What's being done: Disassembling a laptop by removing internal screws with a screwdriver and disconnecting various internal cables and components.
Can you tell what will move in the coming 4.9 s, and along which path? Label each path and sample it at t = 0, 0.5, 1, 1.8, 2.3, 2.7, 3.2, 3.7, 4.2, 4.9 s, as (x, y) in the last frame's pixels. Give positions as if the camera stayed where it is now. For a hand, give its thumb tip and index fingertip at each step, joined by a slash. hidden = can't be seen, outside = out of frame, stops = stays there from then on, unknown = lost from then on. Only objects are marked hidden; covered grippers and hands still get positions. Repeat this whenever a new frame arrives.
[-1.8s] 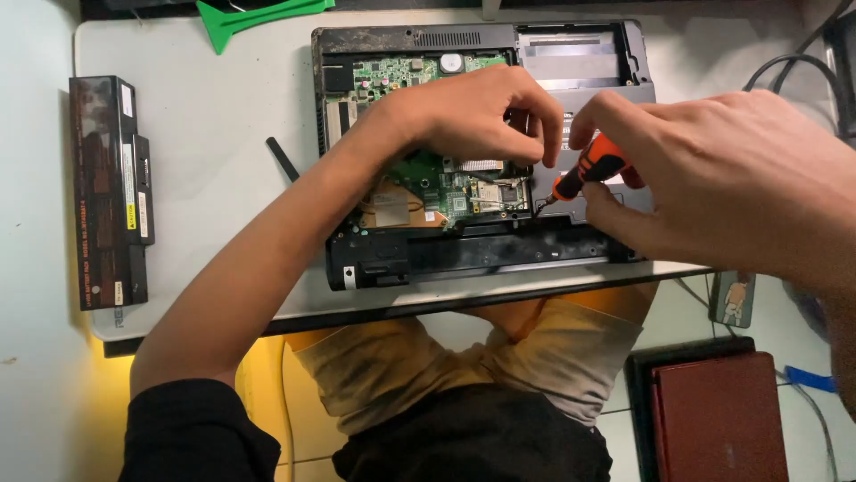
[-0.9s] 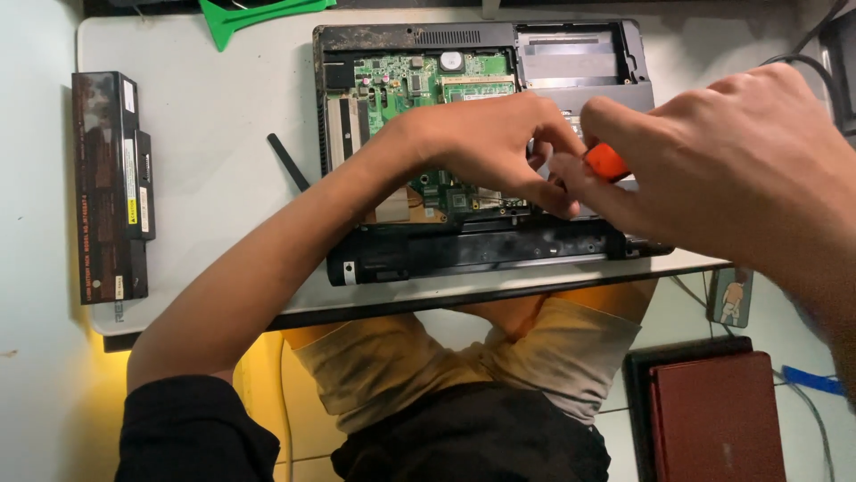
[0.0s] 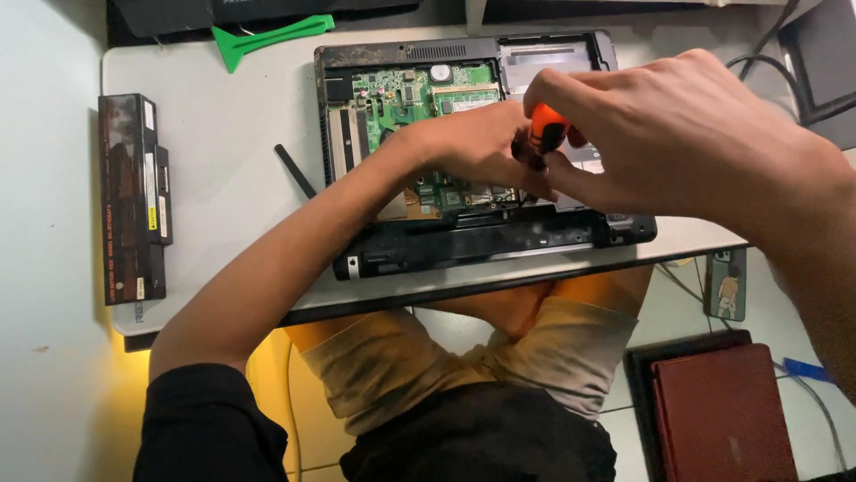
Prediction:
orange and black screwdriver: (540, 137) (564, 157) (565, 149) (578, 180) (564, 176) (565, 170) (566, 140) (566, 158) (557, 151) (564, 146)
left hand: (557, 196)/(554, 169) (558, 208)/(555, 193) (531, 178)/(526, 184) (506, 191)/(527, 182) (494, 193)/(526, 192) (491, 192)/(523, 183) (496, 196)/(523, 181) (499, 201)/(517, 197) (500, 201)/(513, 190) (506, 191)/(514, 191)
right hand: (541, 170)/(573, 116) (517, 141)/(625, 153) (517, 180)/(599, 116) (532, 201)/(564, 137) (555, 144)/(640, 148) (545, 134)/(614, 132) (544, 163)/(557, 102) (544, 150)/(632, 133) (548, 195)/(546, 117) (528, 195)/(557, 120)

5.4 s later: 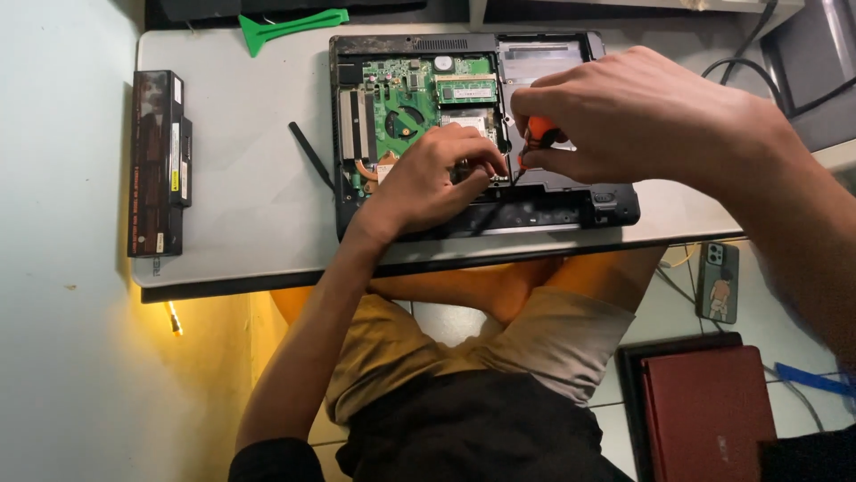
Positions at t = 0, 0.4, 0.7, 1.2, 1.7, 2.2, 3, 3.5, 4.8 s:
right hand: (529, 167)/(549, 128) (530, 149)/(562, 131) (519, 164)/(548, 122) (523, 141)/(575, 123) (520, 151)/(591, 134) (514, 169)/(543, 101) (524, 178)/(558, 129) (547, 166)/(565, 134) (530, 150)/(558, 117)

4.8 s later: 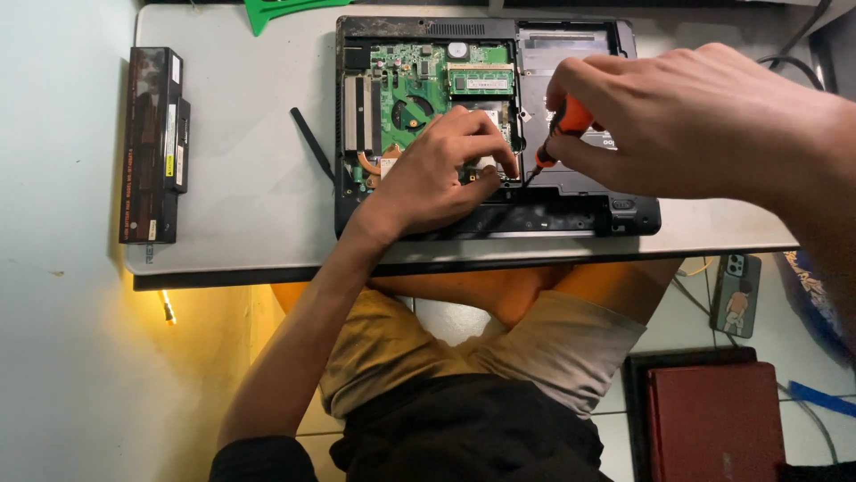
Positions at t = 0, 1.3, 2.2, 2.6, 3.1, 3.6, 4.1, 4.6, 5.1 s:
orange and black screwdriver: (564, 129) (557, 155) (559, 131) (640, 11) (584, 62) (612, 51) (475, 113) (282, 89) (280, 93)
black tweezers: (313, 143) (313, 143) (313, 143) (313, 143) (313, 143) (313, 143) (313, 143) (313, 143) (314, 171)
left hand: (504, 172)/(511, 176) (496, 170)/(512, 177) (494, 157)/(512, 167) (413, 137)/(396, 84) (408, 149)/(402, 99) (342, 121)/(357, 118) (263, 147)/(265, 130) (258, 150)/(261, 136) (275, 149)/(269, 146)
right hand: (545, 147)/(578, 112) (546, 151)/(596, 152) (549, 161)/(555, 147) (626, 14)/outside (594, 70)/(585, 47) (611, 58)/(597, 40) (459, 125)/(431, 88) (266, 93)/(240, 51) (322, 152)/(318, 158)

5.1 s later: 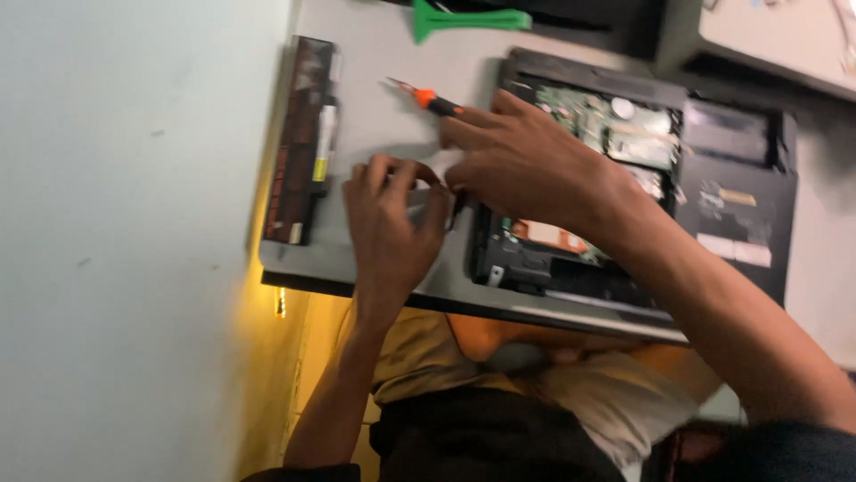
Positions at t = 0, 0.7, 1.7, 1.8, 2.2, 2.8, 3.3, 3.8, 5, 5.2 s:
long black laptop battery: (302, 141) (308, 148) (629, 351) (630, 324) (628, 312) (622, 313) (624, 317) (625, 303) (631, 290) (632, 292)
black tweezers: (457, 206) hidden hidden hidden hidden (735, 387) (732, 390) (721, 379) (736, 338) (737, 340)
left hand: (442, 188)/(434, 182) (312, 248)/(256, 217) (563, 336)/(597, 316) (544, 302)/(590, 287) (577, 332)/(571, 281) (563, 322)/(575, 283) (563, 316)/(573, 287) (560, 310)/(580, 271) (578, 308)/(578, 256) (582, 309)/(578, 258)
right hand: (468, 188)/(461, 192) (294, 83)/(334, 4) (672, 395)/(700, 364) (689, 369)/(714, 345) (688, 360)/(714, 333) (676, 348)/(697, 332) (674, 351)/(696, 339) (672, 339)/(698, 325) (681, 316)/(739, 264) (677, 314)/(739, 266)

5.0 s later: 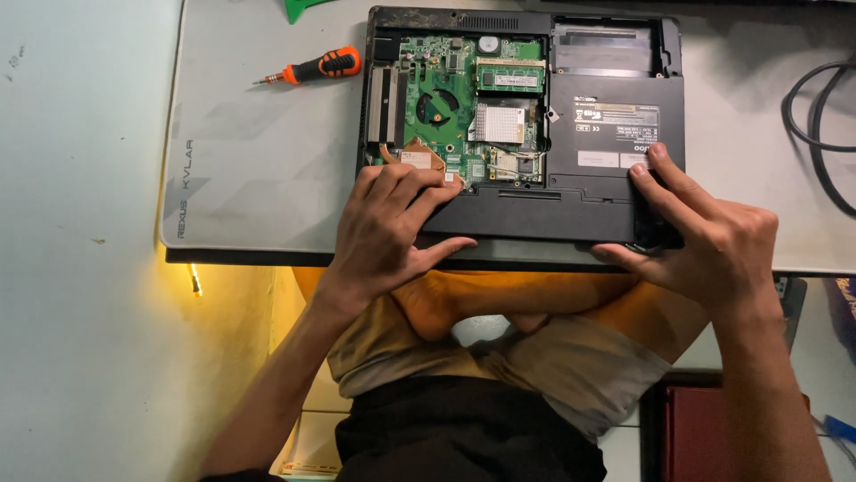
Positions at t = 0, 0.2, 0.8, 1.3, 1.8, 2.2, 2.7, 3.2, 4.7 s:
black tweezers: (645, 249) (644, 251) (625, 81) (574, 27) (578, 39) (539, 75) (500, 103) (513, 119) (527, 108)
left hand: (472, 241)/(454, 184) (474, 240)/(452, 185) (500, 92)/(487, 84) (507, 59)/(495, 55) (494, 5)/(483, 24) (490, 20)/(483, 35) (490, 27)/(479, 41) (494, 30)/(481, 43) (496, 128)/(495, 124)
right hand: (595, 240)/(634, 171) (589, 238)/(633, 173) (586, 90)/(578, 63) (569, 31)/(568, 28) (560, 36)/(557, 40) (518, 75)/(517, 69) (479, 126)/(473, 120) (486, 140)/(476, 134) (515, 107)/(509, 113)

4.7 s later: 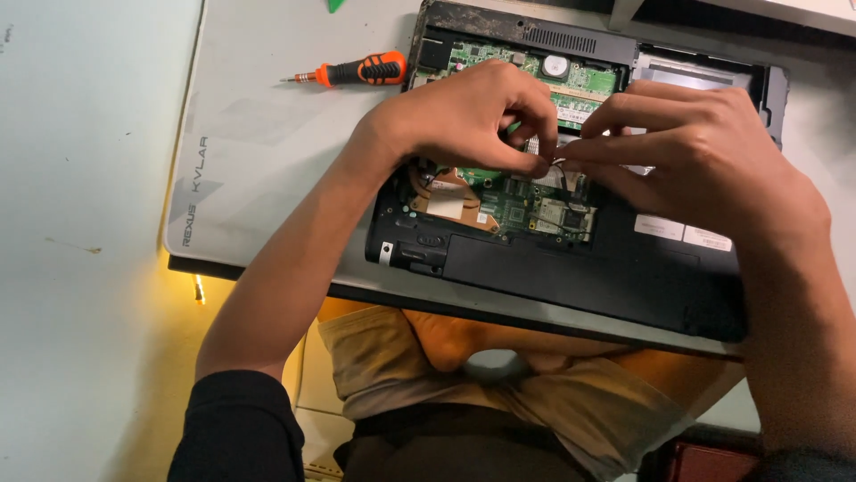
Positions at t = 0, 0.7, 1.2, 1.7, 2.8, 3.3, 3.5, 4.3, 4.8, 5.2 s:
black tweezers: (588, 158) (590, 158) (587, 152) (583, 155) (581, 201) (552, 196) (549, 201) (560, 203) (572, 190) (560, 187)
left hand: (545, 170)/(545, 166) (541, 169)/(536, 150) (554, 144)/(541, 140) (555, 148)/(540, 141) (535, 137)/(541, 153) (545, 144)/(541, 152) (542, 142)/(539, 151) (542, 139)/(539, 152) (530, 166)/(537, 165) (529, 192)/(530, 173)
right hand: (574, 153)/(566, 160) (570, 163)/(557, 160) (566, 159)/(572, 148) (568, 159)/(560, 156) (587, 206)/(576, 207) (535, 206)/(544, 203) (536, 212)/(546, 217) (547, 208)/(550, 205) (562, 205)/(556, 195) (564, 201)/(549, 187)

